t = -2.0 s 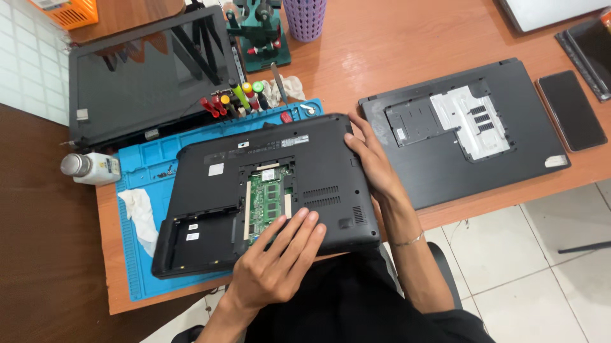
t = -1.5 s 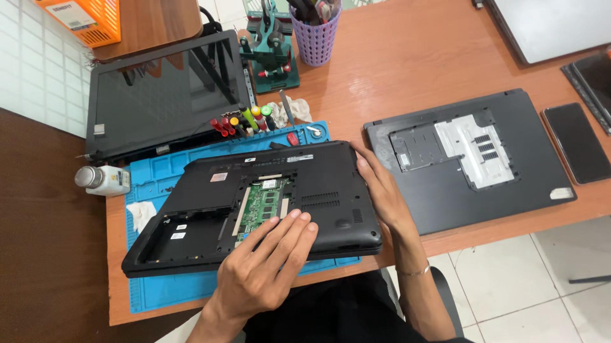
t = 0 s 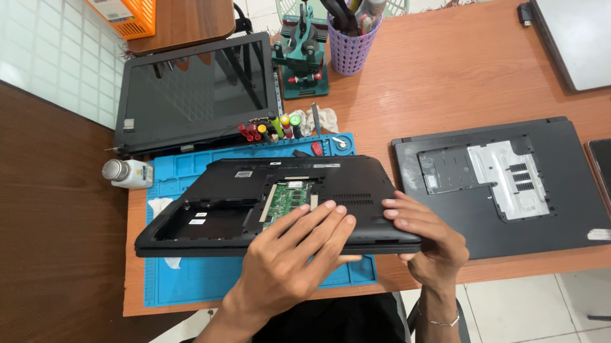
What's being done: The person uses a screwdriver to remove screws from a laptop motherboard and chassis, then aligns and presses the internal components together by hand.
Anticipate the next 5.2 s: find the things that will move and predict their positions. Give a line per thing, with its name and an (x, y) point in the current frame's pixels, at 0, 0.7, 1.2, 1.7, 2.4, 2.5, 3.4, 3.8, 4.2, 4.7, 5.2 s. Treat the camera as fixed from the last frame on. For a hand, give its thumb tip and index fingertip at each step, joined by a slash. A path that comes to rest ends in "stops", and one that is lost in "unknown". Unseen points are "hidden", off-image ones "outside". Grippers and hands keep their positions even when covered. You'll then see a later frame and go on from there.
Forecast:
black laptop base with exposed green motherboard: (287, 195) (276, 193) (273, 193) (273, 193) (283, 189) (287, 190) (300, 189) (304, 188) (305, 189) (294, 199) (298, 198)
left hand: (355, 254)/(348, 217) (319, 251)/(307, 223) (284, 250)/(272, 219) (283, 252)/(269, 223) (346, 244)/(337, 214) (349, 245)/(340, 215) (393, 245)/(386, 214) (397, 242)/(386, 214) (396, 242)/(383, 217) (405, 263)/(395, 234) (421, 255)/(408, 233)
right hand: (397, 255)/(400, 219) (395, 247)/(402, 210) (396, 239)/(404, 208) (362, 241)/(388, 212) (379, 243)/(398, 210) (383, 246)/(401, 211) (399, 247)/(404, 215) (404, 245)/(407, 210) (402, 248)/(405, 213) (390, 228)/(392, 219) (388, 216)/(391, 202)

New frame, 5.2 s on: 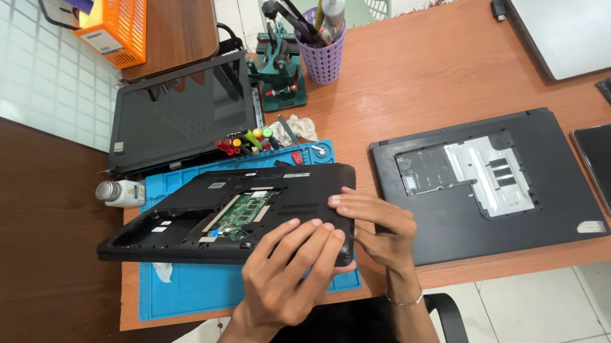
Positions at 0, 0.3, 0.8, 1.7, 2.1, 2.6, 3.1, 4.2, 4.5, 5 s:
black laptop base with exposed green motherboard: (243, 207) (247, 201) (246, 196) (214, 218) (214, 220) (217, 216) (213, 218) (219, 213) (220, 215) (213, 217)
left hand: (353, 255)/(338, 234) (357, 246)/(347, 227) (354, 247)/(340, 226) (311, 265)/(290, 245) (311, 269)/(290, 250) (308, 283)/(283, 256) (309, 285)/(280, 257) (305, 289)/(279, 262) (300, 296)/(275, 266) (292, 298)/(265, 271)
right hand: (343, 219)/(341, 205) (344, 217)/(344, 204) (337, 218)/(339, 202) (304, 232)/(301, 215) (302, 235)/(299, 218) (305, 233)/(306, 217) (311, 212)/(315, 188) (338, 186)/(327, 159) (342, 187)/(335, 165) (319, 203)/(313, 175)

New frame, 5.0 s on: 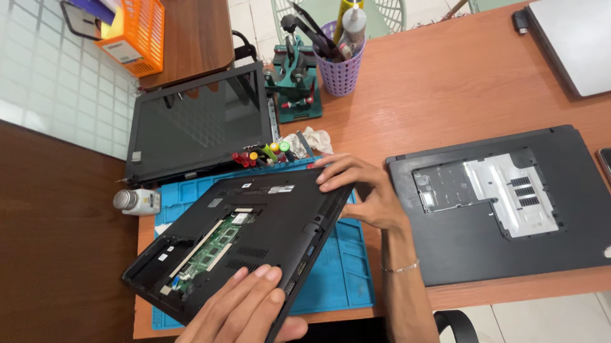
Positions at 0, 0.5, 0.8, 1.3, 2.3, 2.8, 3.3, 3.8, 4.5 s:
black laptop base with exposed green motherboard: (223, 232) (219, 236) (219, 237) (218, 239) (223, 237) (230, 242) (265, 237) (277, 233) (281, 232)
left hand: (302, 320)/(275, 291) (305, 319)/(278, 289) (306, 315)/(278, 289) (308, 294)/(290, 265) (317, 289)/(298, 267) (301, 308)/(308, 288) (338, 306)/(347, 290) (342, 300)/(349, 284) (201, 229)/(196, 222)
right hand: (331, 220)/(325, 191) (326, 229)/(320, 201) (321, 228)/(310, 208) (327, 229)/(315, 214) (330, 228)/(331, 202) (352, 227)/(359, 170) (363, 201)/(354, 192) (362, 195)/(351, 193) (362, 193)/(356, 190)

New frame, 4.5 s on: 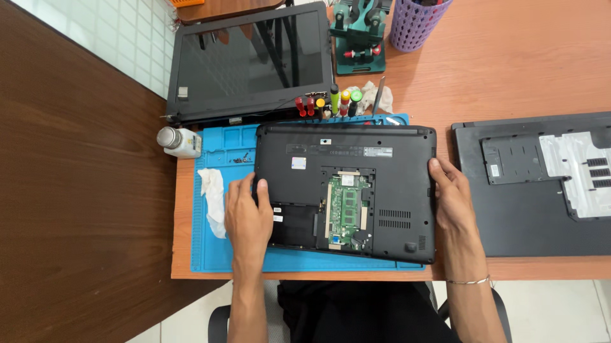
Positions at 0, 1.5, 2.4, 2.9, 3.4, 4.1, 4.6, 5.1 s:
left hand: (262, 181)/(252, 173) (241, 136)/(248, 153) (258, 221)/(257, 215) (258, 234)/(265, 224) (264, 241)/(269, 229) (287, 242)/(262, 224) (266, 232)/(254, 241) (266, 223)/(252, 236)
right hand: (432, 161)/(419, 157) (442, 151)/(430, 139) (431, 141)/(418, 139) (437, 146)/(427, 138) (437, 144)/(423, 144) (438, 147)/(426, 153) (424, 147)/(424, 144) (419, 144)/(425, 141)

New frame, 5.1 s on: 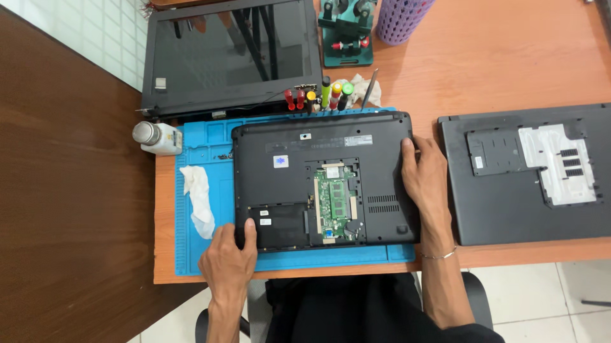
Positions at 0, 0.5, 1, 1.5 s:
left hand: (251, 224)/(236, 238) (252, 222)/(237, 242) (312, 239)/(297, 212) (327, 247)/(326, 229)
right hand: (407, 141)/(412, 137) (400, 145)/(410, 140) (361, 210)/(370, 173) (355, 242)/(353, 235)

